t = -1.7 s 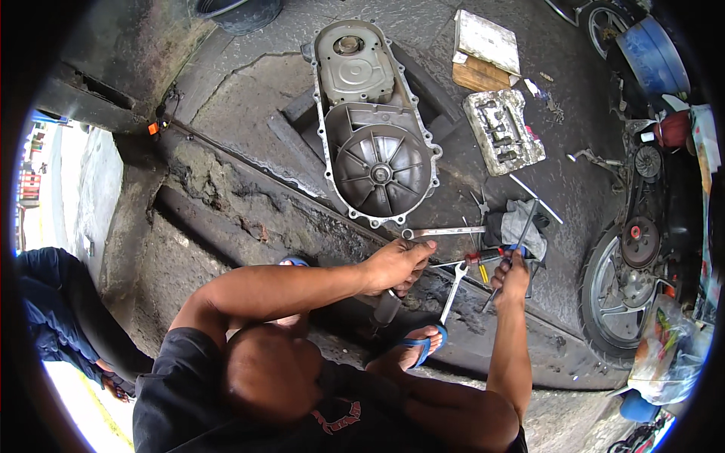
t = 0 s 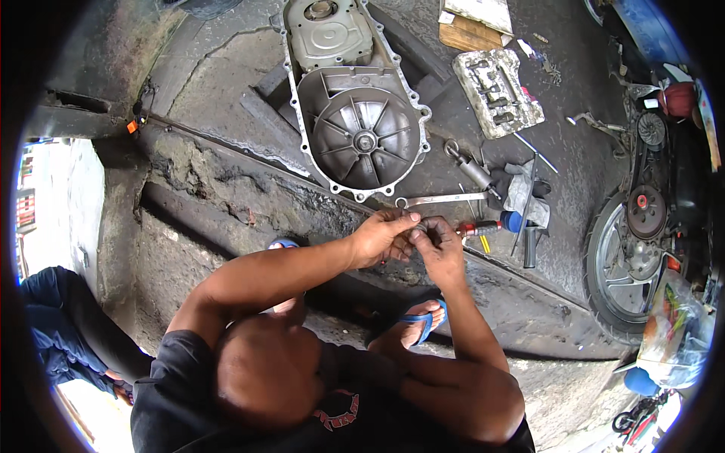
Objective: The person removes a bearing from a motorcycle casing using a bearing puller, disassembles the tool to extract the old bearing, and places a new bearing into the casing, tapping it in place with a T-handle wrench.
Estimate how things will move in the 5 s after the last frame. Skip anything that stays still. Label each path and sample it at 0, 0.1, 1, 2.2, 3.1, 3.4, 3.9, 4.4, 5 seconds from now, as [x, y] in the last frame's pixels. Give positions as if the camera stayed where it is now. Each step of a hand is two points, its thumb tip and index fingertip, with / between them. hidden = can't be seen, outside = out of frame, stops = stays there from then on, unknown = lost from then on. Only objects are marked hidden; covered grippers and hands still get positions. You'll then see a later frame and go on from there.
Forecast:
old dark metal bearing: [418, 230] [418, 230] [505, 256] [309, 205] hidden hidden hidden hidden hidden
silver combination wrench: [448, 273] [448, 273] [448, 273] hidden [456, 246] [456, 260] [514, 195] [500, 173] [500, 173]
left hand: [416, 219]/[417, 220] [414, 217]/[416, 224] [483, 250]/[462, 248] [281, 184]/[329, 178] [211, 151]/[214, 156] [223, 150]/[229, 156] [245, 141]/[252, 151] [232, 155]/[238, 163] [276, 181]/[272, 195]
right hand: [417, 231]/[420, 228] [416, 231]/[420, 230] [482, 242]/[494, 231] [259, 207]/[290, 160] [425, 269]/[442, 269] [444, 274]/[459, 275] [505, 222]/[517, 223] [429, 244]/[434, 239] [500, 227]/[525, 213]

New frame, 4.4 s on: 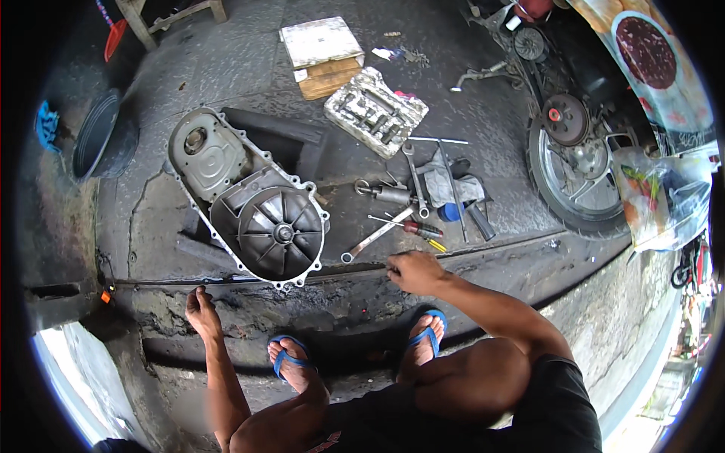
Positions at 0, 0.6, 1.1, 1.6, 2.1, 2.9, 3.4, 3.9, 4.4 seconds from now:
small grease jar: [447, 213] [453, 212] [348, 297] [326, 302] [323, 307] [323, 306] [335, 308] [344, 301] [364, 321]
blue jar lid: [451, 212] [455, 210] [356, 295] [340, 308] [348, 339] [350, 336] [342, 308] [346, 302] [367, 321]
left hand: [198, 287]/[207, 291] [244, 292]/[247, 304] [340, 299]/[338, 275] [310, 274]/[338, 293] [314, 281]/[339, 285] [319, 288]/[337, 277] [330, 285]/[348, 277] [339, 277]/[348, 272] [376, 301]/[368, 291]
right hand: [392, 276]/[395, 270] [448, 223]/[463, 199] [362, 315]/[361, 278] [363, 319]/[346, 281] [372, 352]/[349, 306] [381, 324]/[350, 308] [359, 322]/[360, 260] [362, 315]/[372, 250] [310, 235]/[302, 226]

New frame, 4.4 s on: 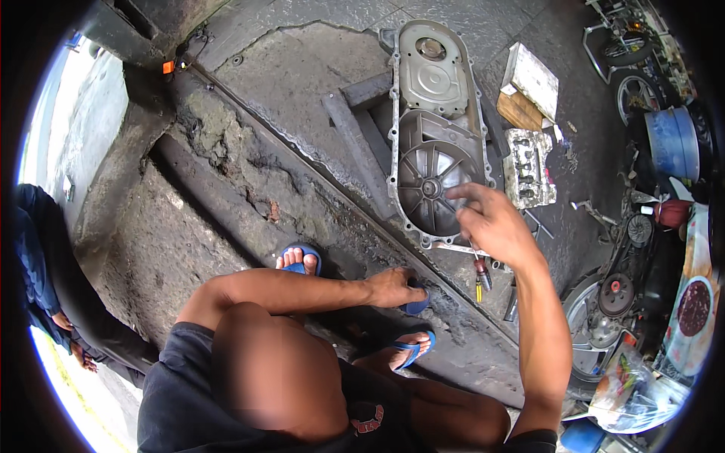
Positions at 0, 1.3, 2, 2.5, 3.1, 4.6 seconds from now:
small grease jar: [413, 304] [409, 309] [410, 311] [408, 312] [408, 312] [523, 325]
blue jar lid: [417, 306] [411, 313] [413, 314] [410, 315] [410, 316] [525, 326]
left hand: [425, 294]/[413, 279] [421, 303]/[409, 285] [424, 305]/[411, 287] [420, 304]/[407, 283] [419, 305]/[410, 284] [378, 279]/[371, 277]
right hand: [465, 214]/[455, 198] [468, 215]/[454, 194] [455, 210]/[448, 178] [438, 217]/[437, 192] [440, 205]/[441, 192] [523, 320]/[536, 334]

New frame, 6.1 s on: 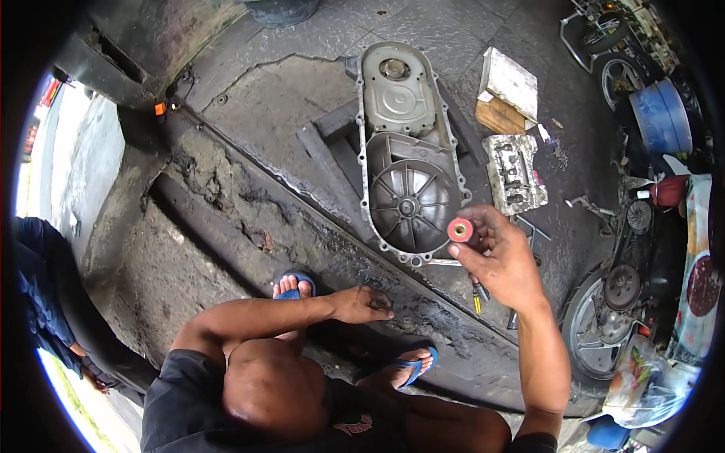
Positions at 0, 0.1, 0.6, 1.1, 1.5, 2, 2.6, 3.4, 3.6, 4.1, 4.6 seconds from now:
red-sealed bearing: [460, 230] [433, 222] [421, 216] [427, 217] [438, 215] [431, 213] [412, 209] [408, 208] [408, 207] [401, 205] [411, 208]
left hand: [393, 315]/[385, 308] [394, 318]/[385, 311] [387, 318]/[380, 309] [386, 316]/[381, 306] [386, 316]/[382, 307] [386, 316]/[381, 307] [386, 316]/[377, 308] [387, 317]/[383, 308] [386, 318]/[380, 310] [379, 310]/[376, 302] [365, 311]/[364, 301]
right hand: [454, 249]/[461, 222] [439, 238]/[439, 213] [422, 230]/[423, 206] [425, 230]/[428, 204] [454, 203]/[433, 217] [445, 202]/[431, 214] [425, 224]/[425, 215] [410, 232]/[416, 223] [412, 229]/[416, 215] [387, 232]/[402, 214] [527, 239]/[542, 226]

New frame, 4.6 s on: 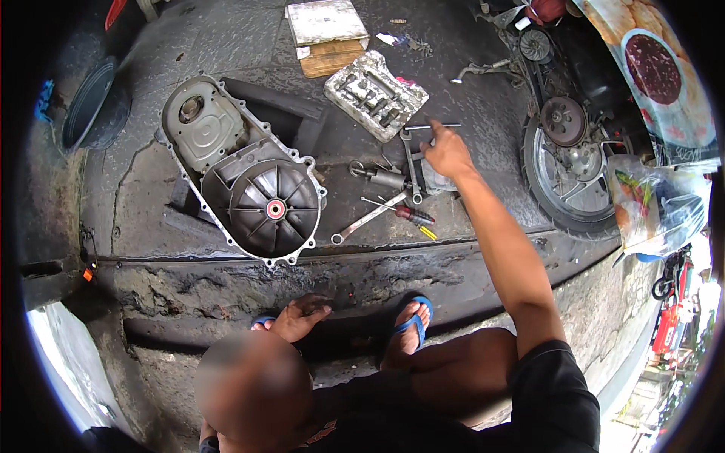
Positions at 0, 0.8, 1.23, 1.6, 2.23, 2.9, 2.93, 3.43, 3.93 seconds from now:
T-handle wrench: [436, 129] [436, 129] [450, 167] [433, 134] hidden [114, 303] [110, 304] [90, 315] [95, 323]
left hand: [329, 311]/[327, 302] [335, 312]/[331, 305] [341, 304]/[341, 309] [355, 264]/[341, 210] [295, 267]/[264, 216] [290, 250]/[280, 219] [289, 251]/[279, 221] stops
right hand: [424, 144]/[432, 121] [427, 173]/[438, 168] [446, 179]/[460, 172] [446, 163]/[445, 167] [389, 244]/[385, 238] [376, 247]/[376, 239] [374, 246]/[374, 239] [360, 246]/[362, 239] [362, 256]/[364, 248]

